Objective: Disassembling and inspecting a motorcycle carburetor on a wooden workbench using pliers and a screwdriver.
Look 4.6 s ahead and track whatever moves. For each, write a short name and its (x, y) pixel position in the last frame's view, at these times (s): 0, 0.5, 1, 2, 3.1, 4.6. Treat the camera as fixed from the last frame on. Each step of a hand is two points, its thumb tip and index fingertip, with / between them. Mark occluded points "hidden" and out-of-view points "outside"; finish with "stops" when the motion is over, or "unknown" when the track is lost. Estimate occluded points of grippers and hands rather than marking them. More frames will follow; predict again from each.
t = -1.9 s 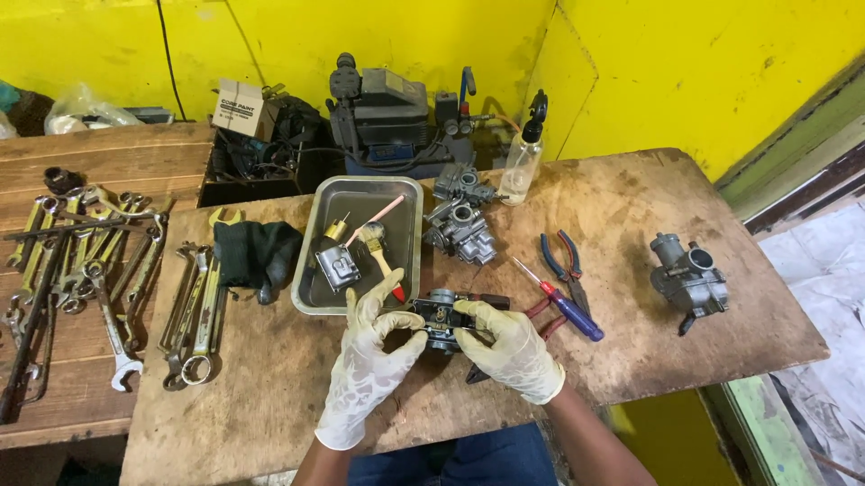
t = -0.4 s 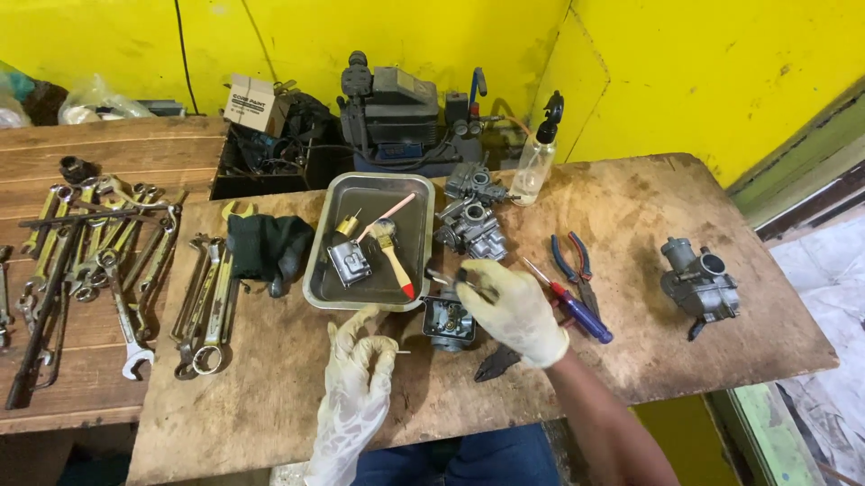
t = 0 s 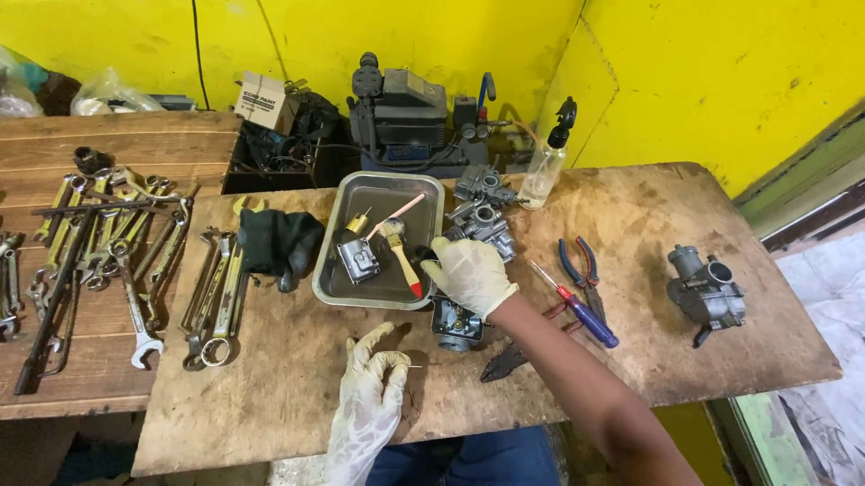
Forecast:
thin metal rod: hidden hidden hidden hidden (422, 356) (432, 370)
left hand: (401, 366)/(407, 372) (406, 366)/(411, 369) (405, 363)/(411, 362) (390, 368)/(398, 335) (391, 365)/(393, 338) (383, 367)/(389, 345)
right hand: (424, 262)/(444, 258) (491, 361)/(488, 374) outside (519, 393)/(488, 372) (437, 386)/(428, 378) (394, 273)/(395, 280)

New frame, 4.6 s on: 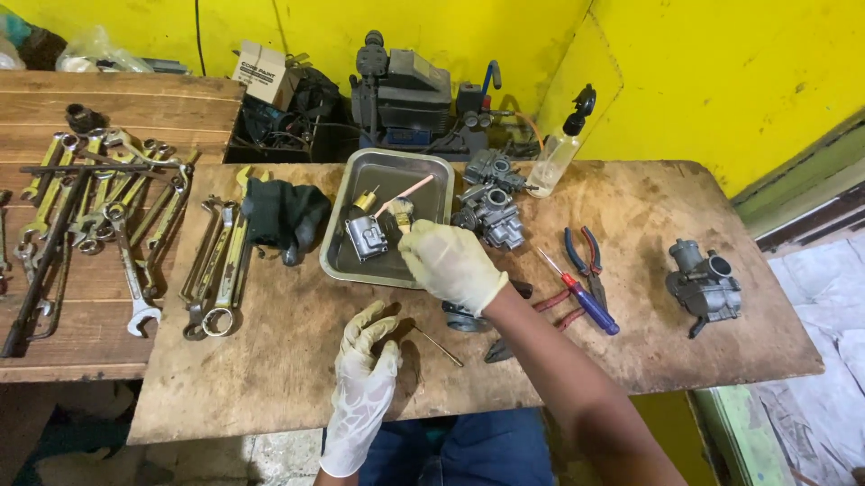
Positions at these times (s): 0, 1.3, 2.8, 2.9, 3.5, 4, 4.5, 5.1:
blue-handled screwdriver with red collar: (584, 298) (584, 298) (584, 298) (584, 298) (585, 299) (627, 297) (583, 231) (538, 230)
short brown-handled screwdriver: (520, 289) (520, 289) (537, 262) (530, 277) (517, 291) stops
thin metal rod: (439, 347) (498, 350) hidden hidden (562, 360) hidden hidden hidden
right hand: (406, 249)/(406, 257) (513, 356)/(516, 354) (545, 278)/(544, 262) (524, 296)/(524, 273) (592, 322)/(597, 301) (636, 309)/(663, 285) (585, 221)/(608, 186) (521, 234)/(538, 195)

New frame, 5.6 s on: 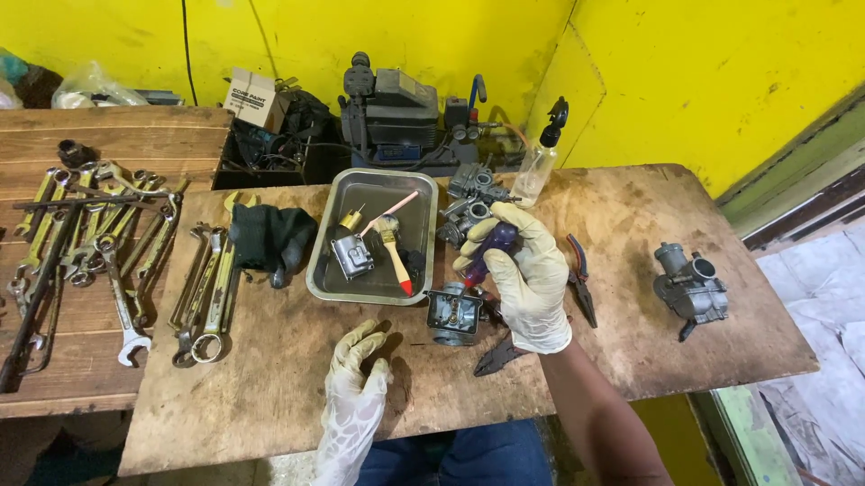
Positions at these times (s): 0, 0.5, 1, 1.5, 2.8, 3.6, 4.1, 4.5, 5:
blue-handled screwdriver with red collar: (489, 250) (481, 265) (482, 266) (481, 262) (479, 264) (473, 265) (476, 264) (473, 275) (482, 262)
left hand: (381, 361)/(384, 339) (404, 362)/(390, 326) (441, 310)/(453, 288) (464, 315)/(465, 302) (482, 339)/(472, 301) stops
right hand: (491, 254)/(498, 212) (462, 276)/(479, 240) (454, 255)/(474, 235) (448, 257)/(471, 237) (479, 252)/(465, 228) (467, 255)/(464, 230) (453, 273)/(472, 235) (477, 258)/(475, 240) (453, 274)/(467, 229)

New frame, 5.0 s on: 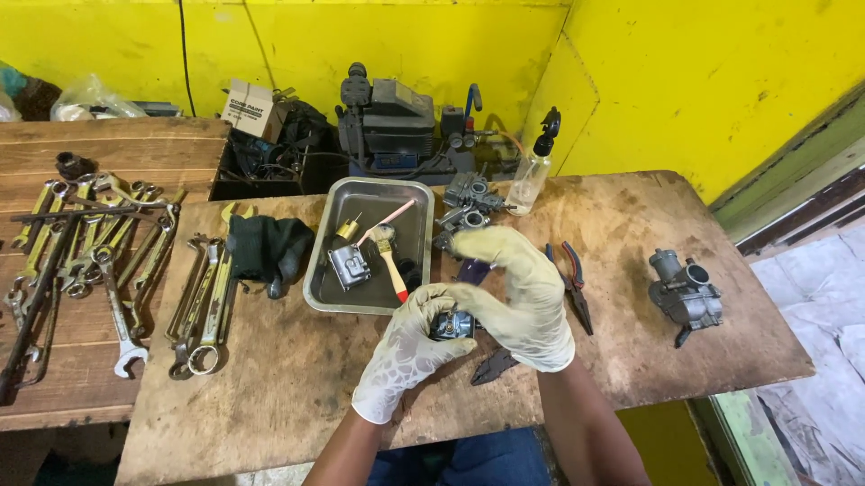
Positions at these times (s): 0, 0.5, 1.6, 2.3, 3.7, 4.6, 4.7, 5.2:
blue-handled screwdriver with red collar: (472, 273) (523, 301) (497, 250) (567, 310) hidden hidden hidden hidden
left hand: (478, 348)/(466, 310) (475, 347)/(471, 313) (477, 348)/(464, 308) (472, 351)/(451, 286) (454, 340)/(452, 289) (459, 337)/(458, 291) stops
right hand: (445, 284)/(459, 239) (450, 304)/(448, 298) (412, 249)/(422, 246) (479, 299)/(473, 293) (470, 361)/(469, 330) (480, 356)/(474, 341) (478, 357)/(475, 342) (479, 360)/(476, 362)

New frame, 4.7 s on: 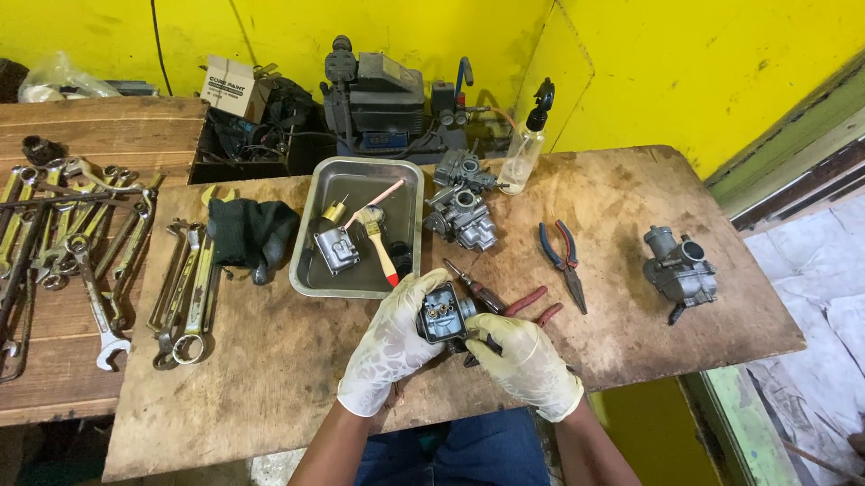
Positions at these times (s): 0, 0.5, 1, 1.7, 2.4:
left hand: (449, 323)/(450, 276) (452, 326)/(449, 276) (451, 341)/(453, 270) (443, 332)/(434, 272) (457, 342)/(430, 272)
right hand: (470, 340)/(467, 325) (471, 344)/(467, 346) (480, 327)/(480, 292) (465, 328)/(463, 293) (449, 319)/(448, 297)

